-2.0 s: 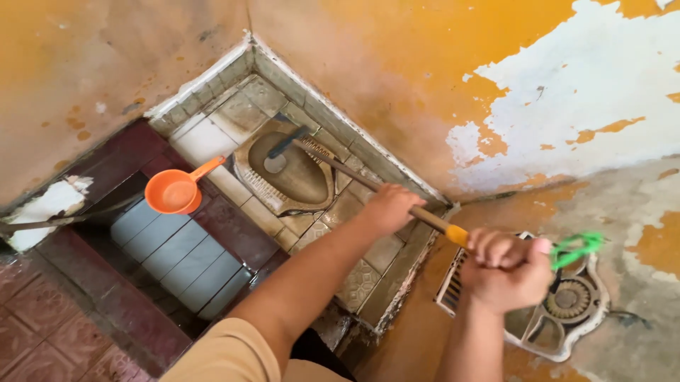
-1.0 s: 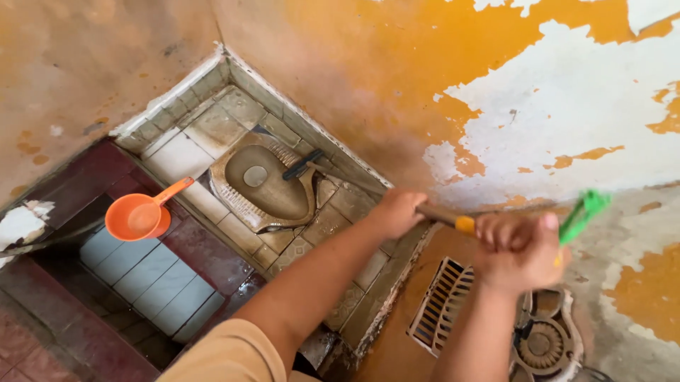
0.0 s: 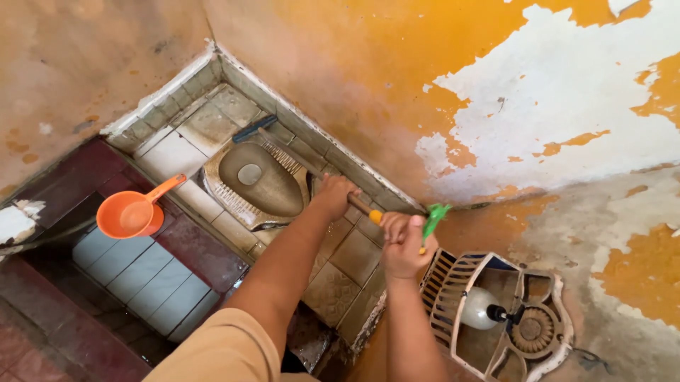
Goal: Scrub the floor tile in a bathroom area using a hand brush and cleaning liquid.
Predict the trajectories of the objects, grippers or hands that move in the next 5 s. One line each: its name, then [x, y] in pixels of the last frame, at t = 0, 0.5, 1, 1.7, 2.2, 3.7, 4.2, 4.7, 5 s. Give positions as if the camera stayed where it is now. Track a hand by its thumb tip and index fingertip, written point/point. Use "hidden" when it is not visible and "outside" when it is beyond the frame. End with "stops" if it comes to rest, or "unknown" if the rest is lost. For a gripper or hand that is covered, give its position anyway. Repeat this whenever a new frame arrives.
long-handled scrub brush with green loop: [345, 195] [384, 196] [392, 209] [385, 204] [395, 207] [352, 192] [394, 215] [393, 210] [377, 200]
left hand: [349, 198]/[355, 196] [405, 211]/[411, 202] [415, 230]/[414, 224] [399, 212]/[405, 207] [409, 219]/[417, 215] [351, 202]/[360, 196] [407, 226]/[412, 222] [404, 218]/[412, 218] [390, 209]/[394, 206]
right hand: [419, 219]/[406, 239] [509, 223]/[492, 244] [530, 246]/[509, 271] [502, 242]/[484, 262] [525, 248]/[508, 273] [433, 225]/[416, 244] [516, 265]/[499, 283] [512, 255]/[498, 269] [477, 242]/[462, 253]

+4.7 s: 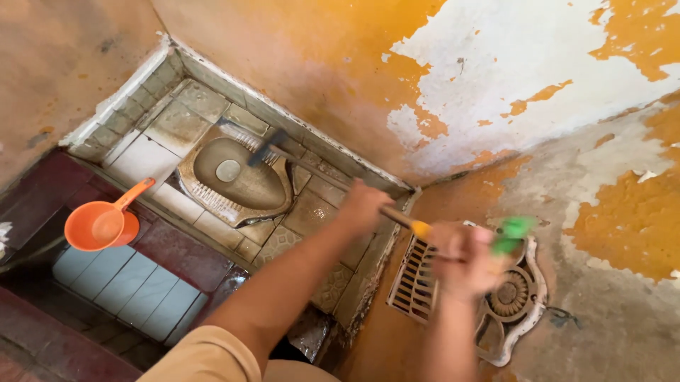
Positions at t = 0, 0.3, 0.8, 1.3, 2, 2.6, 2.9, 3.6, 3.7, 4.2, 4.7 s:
long-handled scrub brush with green loop: [363, 199] [349, 191] [383, 206] [343, 193] [344, 200] [309, 186] [350, 204] [237, 248] [233, 258] [296, 293] [315, 330]
left hand: [382, 206]/[390, 204] [368, 198]/[371, 195] [406, 218]/[411, 213] [357, 205]/[365, 196] [354, 207]/[363, 201] [319, 189]/[323, 188] [371, 214]/[374, 210] [268, 244]/[272, 233] [277, 243]/[274, 241] [341, 282]/[335, 282] [341, 326]/[354, 319]
right hand: [479, 233]/[469, 249] [449, 223]/[436, 236] [528, 239]/[505, 263] [438, 224]/[425, 247] [433, 228]/[422, 249] [379, 211]/[371, 232] [459, 239]/[447, 254] [317, 265]/[313, 293] [318, 285]/[310, 307] outside outside

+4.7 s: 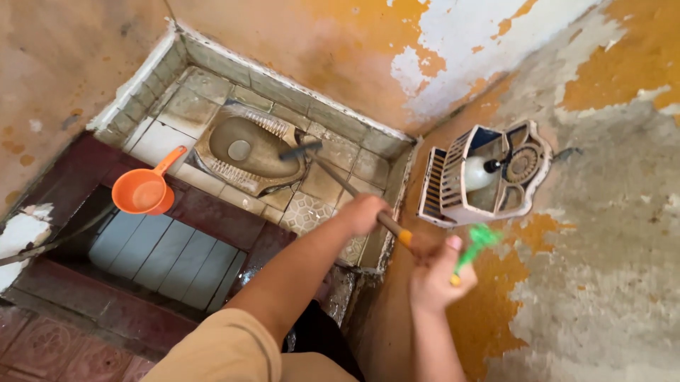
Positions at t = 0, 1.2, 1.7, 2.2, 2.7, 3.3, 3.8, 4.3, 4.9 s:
long-handled scrub brush with green loop: [367, 206] [368, 214] [362, 203] [353, 210] [351, 215] [345, 205] [349, 208] [352, 208] [355, 215]
left hand: [379, 223]/[389, 216] [379, 235]/[381, 230] [378, 222]/[369, 212] [378, 218]/[355, 227] [376, 219]/[357, 229] [368, 207]/[355, 215] [374, 210]/[361, 217] [373, 211]/[363, 217] [375, 230]/[370, 230]
right hand: [459, 242]/[433, 247] [445, 245]/[420, 254] [402, 225]/[409, 249] [392, 248]/[399, 265] [389, 257]/[397, 272] [376, 247]/[382, 259] [392, 249]/[396, 263] [399, 247]/[405, 262] [402, 257]/[410, 277]

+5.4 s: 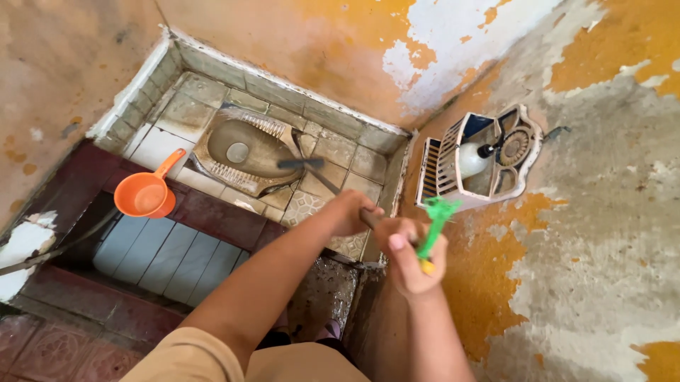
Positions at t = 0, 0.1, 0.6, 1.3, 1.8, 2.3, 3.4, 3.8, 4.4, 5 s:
long-handled scrub brush with green loop: [354, 205] [354, 208] [351, 211] [330, 200] [317, 199] [303, 198] [322, 196] [325, 192] [312, 203] [304, 181]
left hand: [376, 221]/[371, 222] [386, 215]/[369, 223] [380, 216]/[366, 225] [353, 202]/[345, 208] [344, 202]/[337, 206] [330, 206]/[327, 208] [347, 212]/[346, 210] [355, 200]/[355, 196] [347, 202]/[335, 216] [338, 179]/[329, 189]
right hand: [395, 241]/[406, 260] [401, 243]/[404, 257] [395, 248]/[398, 261] [382, 214]/[381, 231] [352, 209]/[356, 226] [341, 210]/[342, 231] [377, 196]/[382, 222] [374, 194]/[375, 211] [332, 234]/[350, 251] [315, 200]/[332, 213]

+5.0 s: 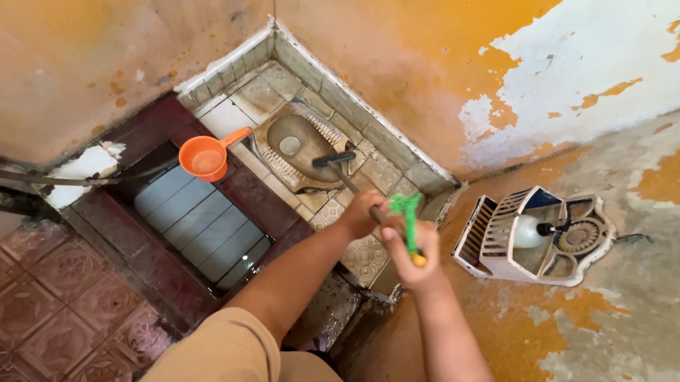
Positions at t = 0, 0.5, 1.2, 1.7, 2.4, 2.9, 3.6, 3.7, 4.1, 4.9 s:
long-handled scrub brush with green loop: [367, 204] [369, 204] [405, 270] [405, 290] [411, 344] [385, 348] [384, 316] [382, 317] [379, 317] [400, 381]
left hand: [392, 210]/[379, 216] [400, 214]/[393, 217] [424, 290]/[434, 279] [436, 300]/[417, 303] [446, 329]/[424, 335] [413, 329]/[394, 334] [408, 320]/[394, 321] [405, 314]/[393, 315] [408, 319]/[389, 324] outside
right hand: [386, 234]/[397, 252] [395, 232]/[395, 240] [550, 343]/[523, 363] [469, 362]/[462, 374] outside outside outside outside outside outside

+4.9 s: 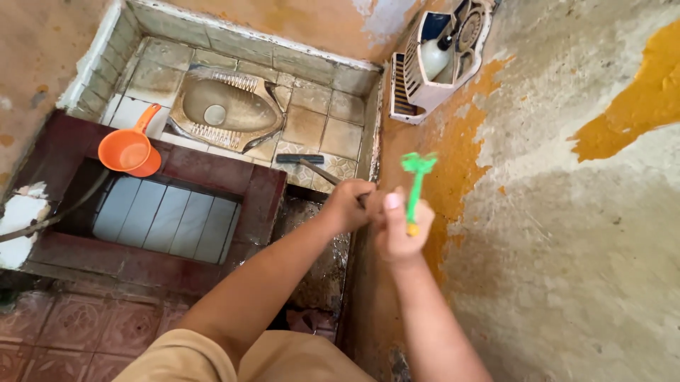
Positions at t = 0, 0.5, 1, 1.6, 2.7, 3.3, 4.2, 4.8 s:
long-handled scrub brush with green loop: [351, 193] [357, 185] [356, 155] [353, 113] [379, 143] [392, 156] [382, 149] [356, 154]
left hand: [377, 215]/[376, 201] [378, 204]/[372, 201] [368, 181]/[374, 178] [367, 145]/[373, 141] [395, 178]/[399, 172] [405, 185]/[402, 183] [391, 178]/[398, 173] [369, 180]/[367, 178]
right hand: [392, 199]/[384, 221] [416, 208]/[387, 209] [409, 171]/[388, 179] [397, 114]/[384, 131] [430, 145]/[429, 169] [439, 150]/[441, 173] [417, 170]/[415, 184] [385, 174]/[383, 181]

